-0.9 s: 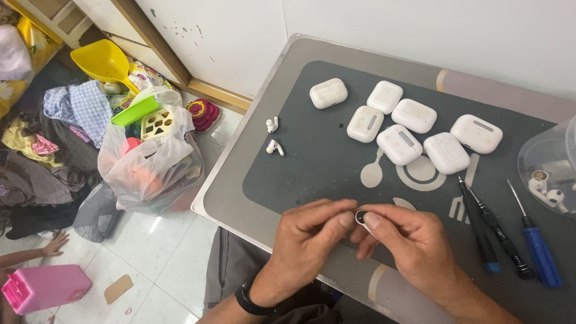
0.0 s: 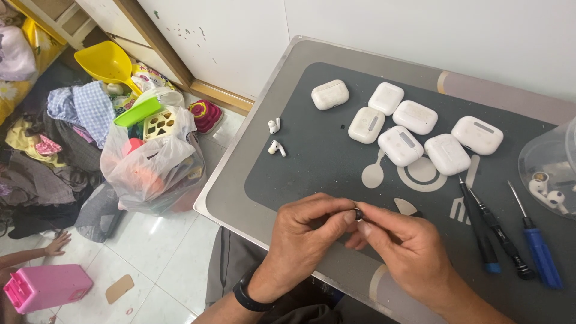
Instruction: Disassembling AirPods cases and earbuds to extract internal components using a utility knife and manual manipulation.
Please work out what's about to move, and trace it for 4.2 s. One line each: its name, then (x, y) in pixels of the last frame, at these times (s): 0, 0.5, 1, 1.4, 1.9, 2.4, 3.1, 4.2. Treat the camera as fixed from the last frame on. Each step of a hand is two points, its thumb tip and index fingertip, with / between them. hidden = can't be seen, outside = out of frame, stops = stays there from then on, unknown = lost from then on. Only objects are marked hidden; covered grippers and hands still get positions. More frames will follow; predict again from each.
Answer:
opened white earbud body with dark interior: (358, 215) (361, 215) (361, 214) (355, 216) (361, 209) (366, 203) (363, 204) (358, 212)
left hand: (352, 213)/(360, 213) (355, 221)/(358, 207) (356, 219)/(357, 208) (353, 223)/(357, 203) (330, 225)/(325, 198) (334, 218)/(329, 208) (329, 214)/(328, 210) (337, 220)/(340, 207)
right hand: (362, 230)/(354, 204) (362, 226)/(358, 203) (362, 224)/(356, 208) (363, 224)/(353, 210) (370, 217)/(363, 200) (373, 214)/(364, 197) (372, 214)/(361, 196) (366, 223)/(358, 202)

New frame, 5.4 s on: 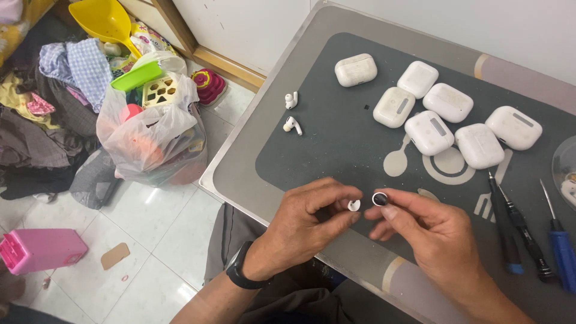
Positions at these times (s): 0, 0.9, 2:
opened white earbud body with dark interior: (380, 199) (371, 202) (373, 212)
small white earbud cap: (354, 205) (362, 206) (369, 211)
left hand: (358, 214)/(364, 199) (362, 205)/(366, 193) (372, 214)/(372, 198)

